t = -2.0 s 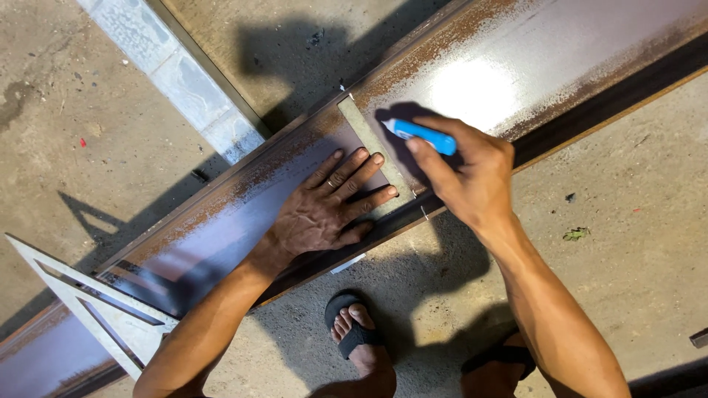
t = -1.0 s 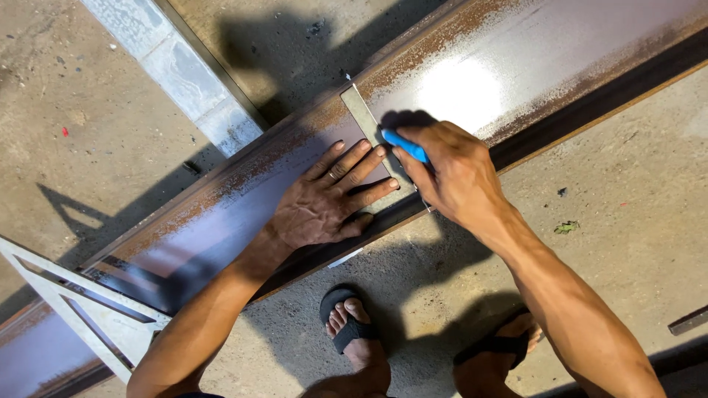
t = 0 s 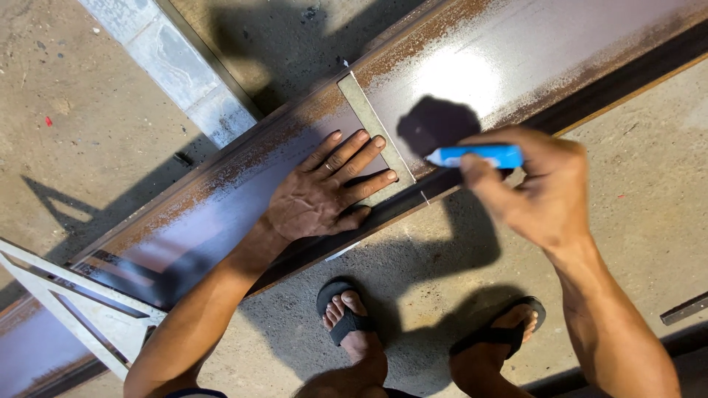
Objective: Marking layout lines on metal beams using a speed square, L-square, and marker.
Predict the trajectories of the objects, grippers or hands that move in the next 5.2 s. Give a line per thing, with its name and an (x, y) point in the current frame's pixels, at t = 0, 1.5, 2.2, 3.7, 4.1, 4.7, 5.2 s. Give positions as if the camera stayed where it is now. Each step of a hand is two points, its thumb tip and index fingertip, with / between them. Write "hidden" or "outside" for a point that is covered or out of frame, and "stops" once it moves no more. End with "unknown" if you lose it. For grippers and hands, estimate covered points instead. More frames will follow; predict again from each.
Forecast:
triangular metal speed square: (93, 312) (93, 312) (93, 312) outside outside outside outside
small metal L-square: (381, 139) (329, 242) (248, 316) outside stops
blue marker pen: (478, 157) (590, 287) (370, 317) hidden outside outside outside
left hand: (372, 210)/(395, 175) (304, 281)/(305, 252) (310, 354)/(300, 330) unknown
right hand: (463, 167)/(462, 153) (593, 273)/(583, 266) (327, 340)/(353, 295) unknown

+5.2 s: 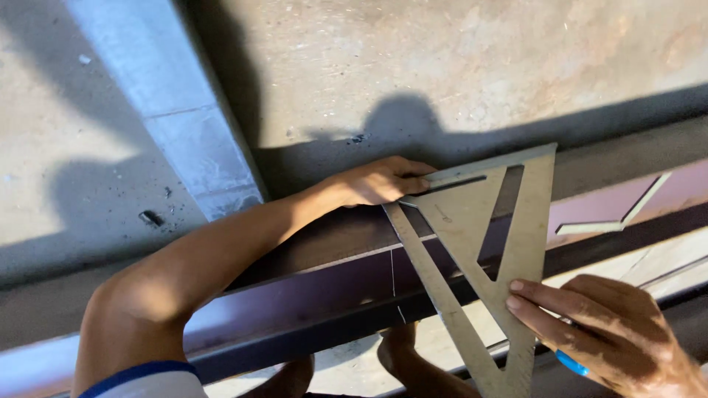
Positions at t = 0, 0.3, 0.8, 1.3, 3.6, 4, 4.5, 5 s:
triangular metal speed square: (487, 238) (486, 235) (486, 234) (499, 236) (501, 243) (510, 207) (376, 205) outside
blue marker pen: (572, 363) (575, 365) (572, 360) (603, 254) outside outside (624, 390) (586, 327)
left hand: (430, 187)/(447, 185) (429, 182)/(448, 180) (435, 185)/(449, 183) (444, 208)/(451, 187) (438, 208)/(436, 203) (430, 160)/(431, 170) (261, 116)/(229, 158) outside
right hand: (553, 323)/(515, 299) (543, 314)/(518, 300) (539, 313)/(517, 298) (573, 290)/(556, 245) (644, 250)/(632, 254) outside/(696, 382) (633, 373)/(611, 372) (593, 307)/(577, 318)

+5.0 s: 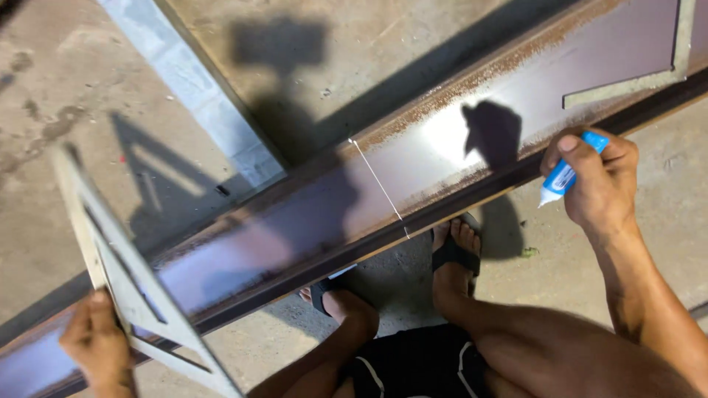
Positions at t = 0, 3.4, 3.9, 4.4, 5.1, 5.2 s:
small metal L-square: (677, 69) outside hidden hidden hidden hidden
blue marker pen: (570, 169) outside hidden hidden hidden hidden
right hand: (562, 141)/(557, 165) outside unknown

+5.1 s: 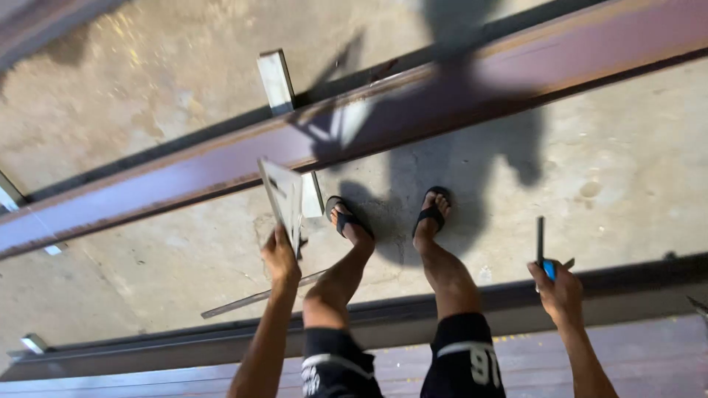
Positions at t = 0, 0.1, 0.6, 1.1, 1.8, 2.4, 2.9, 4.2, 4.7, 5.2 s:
triangular metal speed square: (284, 199) (297, 167) (285, 143) (285, 170) (338, 140) (327, 136) (328, 128) stops
small metal L-square: (541, 245) (501, 217) (477, 161) (470, 164) (460, 167) stops
blue marker pen: (549, 269) (517, 238) (491, 180) (490, 160) (464, 168) (464, 167) (458, 168) (450, 170) (450, 171) (396, 162)
left hand: (277, 225)/(292, 231) (284, 191)/(298, 199) (286, 164)/(292, 163) (294, 200)/(280, 196) (355, 178)/(335, 165) (337, 167)/(316, 154) (323, 174)/(293, 150) stops
right hand: (533, 266)/(536, 276) (504, 237)/(511, 239) (482, 177)/(491, 182) (478, 157)/(488, 170) (454, 166)/(462, 174) (454, 163)/(458, 166) (447, 165)/(453, 165) (443, 165)/(445, 166) (444, 165)/(445, 164) (393, 164)/(393, 156)

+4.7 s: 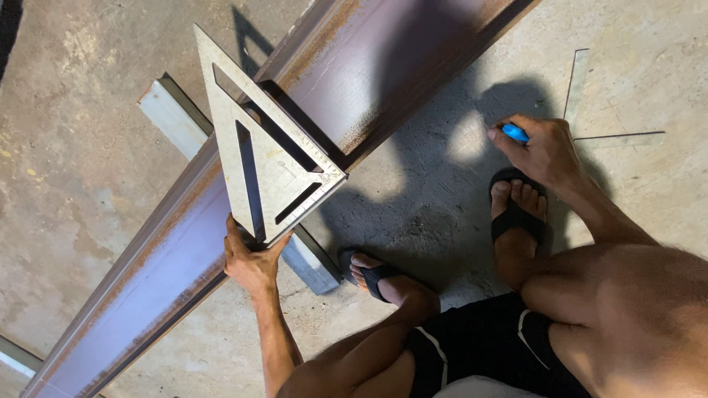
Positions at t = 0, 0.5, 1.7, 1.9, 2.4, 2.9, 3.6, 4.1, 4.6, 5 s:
triangular metal speed square: (271, 157) (269, 156) (272, 152) (272, 153) (274, 154) (279, 154) (280, 155) (272, 153) (263, 156) (5, 220)
blue marker pen: (513, 133) (386, 164) (358, 189) (355, 185) (272, 82) (268, 79) (281, 94) (331, 93) (425, 88) outside
left hand: (293, 230)/(232, 217) (293, 227)/(229, 218) (294, 227)/(229, 218) (294, 228)/(229, 218) (292, 226)/(229, 218) (295, 227)/(231, 217) (294, 227)/(232, 216) (292, 229)/(230, 217) (240, 202)/(236, 206) outside
right hand: (494, 127)/(496, 126) (380, 171)/(374, 156) (356, 195)/(342, 180) (355, 195)/(342, 180) (268, 94)/(257, 77) (262, 87)/(255, 73) (278, 100)/(269, 82) (318, 99)/(318, 87) (408, 79)/(411, 88) outside

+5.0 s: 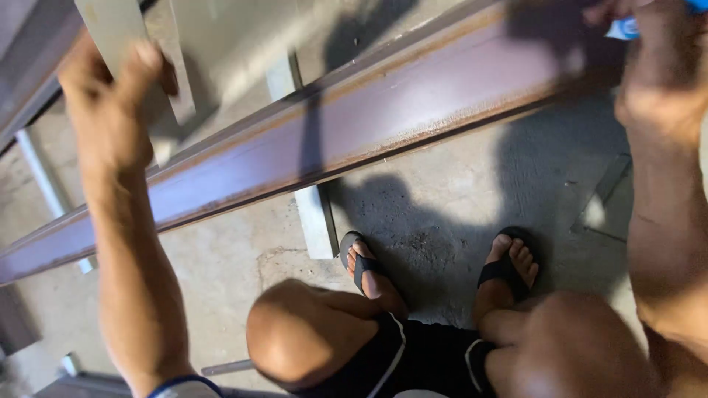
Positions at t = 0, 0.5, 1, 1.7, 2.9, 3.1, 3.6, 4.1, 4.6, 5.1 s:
triangular metal speed square: (194, 61) outside outside (429, 50) (410, 42) (410, 40) (403, 35) (391, 31) (437, 51) (441, 52)
blue marker pen: (642, 22) hidden hidden (476, 27) (447, 18) (442, 15) (435, 9) outside (354, 36) (361, 48)
small orange scrap strip: (430, 33) (430, 33) (430, 33) (430, 33) (430, 33) (406, 10) outside stops
left hand: (171, 52)/(165, 63) outside outside (389, 32)/(414, 45) (364, 41)/(402, 60) (371, 45)/(400, 54) (358, 42)/(402, 45) (358, 40)/(386, 53) (402, 51)/(407, 57) (408, 50)/(408, 55)

